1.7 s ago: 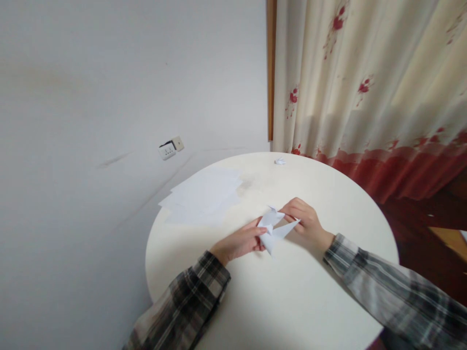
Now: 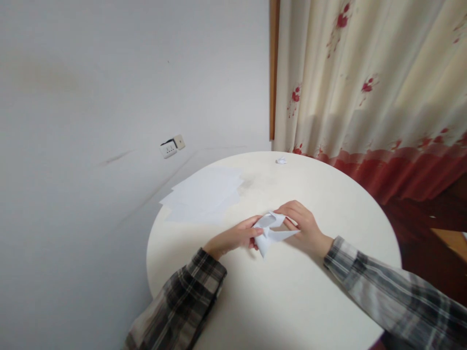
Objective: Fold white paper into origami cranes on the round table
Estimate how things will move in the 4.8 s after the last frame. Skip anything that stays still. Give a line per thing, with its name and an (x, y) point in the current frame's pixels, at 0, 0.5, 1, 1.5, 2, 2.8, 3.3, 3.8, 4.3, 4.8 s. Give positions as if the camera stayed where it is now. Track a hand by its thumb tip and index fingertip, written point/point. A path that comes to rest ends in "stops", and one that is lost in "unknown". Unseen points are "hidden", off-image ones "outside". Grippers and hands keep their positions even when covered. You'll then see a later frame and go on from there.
white origami crane: (269, 231) (271, 235) (272, 233) (271, 233) (277, 238) (270, 228) (271, 229) (271, 229) (269, 224) (260, 214)
left hand: (265, 231)/(271, 226) (269, 234)/(271, 233) (269, 231)/(273, 228) (270, 232)/(272, 232) (274, 236)/(276, 237) (265, 228)/(270, 227) (268, 229)/(269, 228) (268, 233)/(272, 220) (266, 223)/(270, 216) (256, 215)/(262, 213)
right hand: (282, 218)/(275, 216) (277, 230)/(273, 220) (275, 226)/(268, 216) (278, 220)/(272, 222) (272, 232)/(267, 220) (287, 213)/(280, 204) (279, 214)/(279, 222) (280, 224)/(288, 225) (279, 217)/(287, 224) (282, 220)/(277, 215)

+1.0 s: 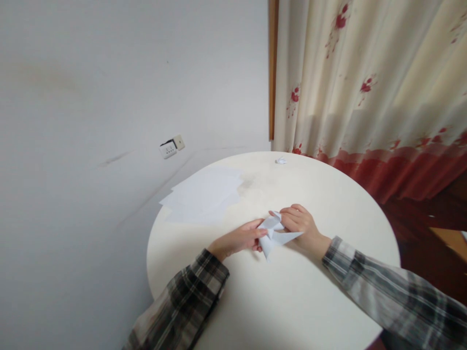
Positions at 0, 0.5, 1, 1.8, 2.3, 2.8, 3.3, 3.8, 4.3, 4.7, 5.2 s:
white origami crane: (272, 233) (271, 233) (278, 238) (270, 228) (271, 229) (272, 229) (270, 224) (260, 214) (267, 223) (268, 227) (268, 227)
left hand: (269, 232)/(273, 229) (270, 232)/(272, 232) (275, 236)/(276, 237) (266, 228)/(270, 227) (268, 230)/(269, 228) (268, 233)/(273, 220) (266, 223)/(271, 216) (256, 215)/(263, 213) (265, 221)/(271, 214) (265, 226)/(270, 221) (264, 224)/(267, 217)
right hand: (275, 226)/(269, 216) (278, 220)/(272, 222) (272, 232)/(267, 220) (287, 213)/(280, 204) (279, 214)/(279, 222) (281, 225)/(288, 226) (280, 218)/(287, 224) (282, 220)/(277, 215) (283, 219)/(278, 221) (276, 224)/(277, 224) (278, 223)/(277, 224)

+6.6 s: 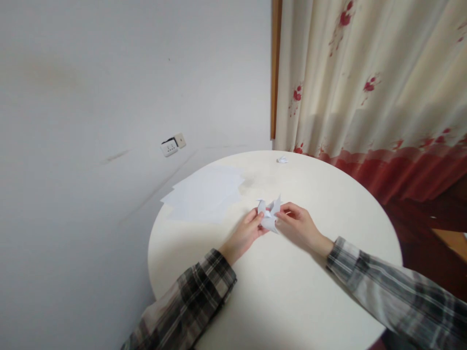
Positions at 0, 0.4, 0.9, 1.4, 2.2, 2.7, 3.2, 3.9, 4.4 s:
white origami crane: (269, 216) (270, 223) (271, 223) (271, 224) (265, 215) (270, 221) (270, 221) (285, 204) (341, 173)
left hand: (266, 213)/(269, 211) (266, 222)/(265, 222) (265, 223)/(260, 226) (267, 223)/(267, 225) (260, 216)/(258, 222) (264, 221)/(265, 222) (262, 222)/(262, 225) (258, 211)/(256, 207) (253, 206)/(253, 206)
right hand: (277, 213)/(277, 213) (276, 222)/(277, 224) (279, 220)/(277, 221) (288, 206)/(280, 207) (282, 216)/(281, 223) (277, 220)/(276, 221) (279, 220)/(277, 221) (292, 200)/(290, 201) (347, 174)/(346, 173)

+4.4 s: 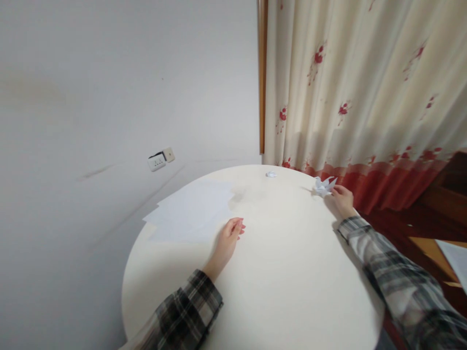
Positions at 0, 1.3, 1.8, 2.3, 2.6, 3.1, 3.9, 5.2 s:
white paper sheet: hidden (200, 207) (200, 207) (200, 208) (201, 208) (258, 218) (267, 236) (263, 232)
left hand: (242, 222)/(243, 222) (211, 218)/(200, 209) (208, 221)/(204, 215) (205, 221)/(205, 217) (196, 219)/(201, 221) (256, 256)/(258, 259) (242, 238)/(243, 224) (248, 243)/(251, 227)
right hand: (329, 188)/(329, 187) (335, 188)/(334, 184) (344, 188)/(345, 186) (342, 189)/(343, 185) (315, 196)/(316, 192) (296, 199)/(293, 199) (297, 208)/(294, 204) (295, 233)/(283, 230)

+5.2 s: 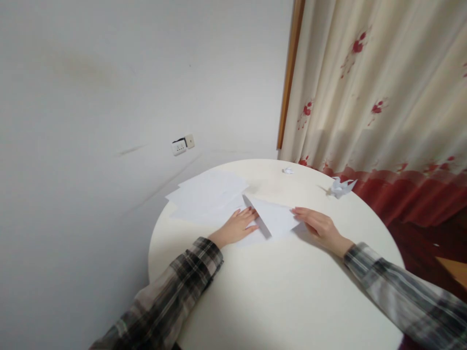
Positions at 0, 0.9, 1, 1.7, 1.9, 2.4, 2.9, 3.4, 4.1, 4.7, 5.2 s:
white paper sheet: (274, 220) (270, 226) (271, 224) (305, 277) (317, 280) (306, 261) (309, 269) (306, 259) (302, 252) (298, 247) (294, 241)
left hand: (258, 228)/(262, 215) (256, 232)/(271, 228) (256, 231)/(270, 227) (280, 246)/(286, 233) (265, 245)/(270, 228) (264, 247)/(266, 235) (264, 240)/(264, 222) (258, 241)/(252, 233) (252, 220)/(249, 217) (246, 215)/(244, 213) (247, 210)/(247, 215)
right hand: (305, 225)/(293, 221) (299, 240)/(284, 240) (302, 236)/(287, 236) (285, 243)/(270, 227) (289, 245)/(271, 231) (285, 235)/(284, 223) (289, 245)/(288, 229) (284, 241)/(288, 232) (290, 222)/(297, 224) (291, 218)/(299, 221) (290, 213)/(295, 215)

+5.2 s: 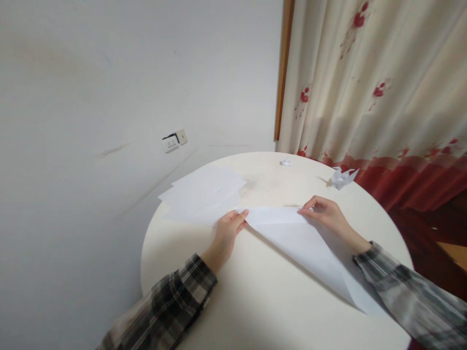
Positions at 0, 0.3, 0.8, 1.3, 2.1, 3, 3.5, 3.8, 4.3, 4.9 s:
left hand: (250, 210)/(249, 216) (246, 206)/(248, 213) (244, 208)/(246, 216) (244, 207)/(245, 210) (244, 208)/(243, 211) (252, 212)/(250, 208) (237, 204)/(241, 202) stops

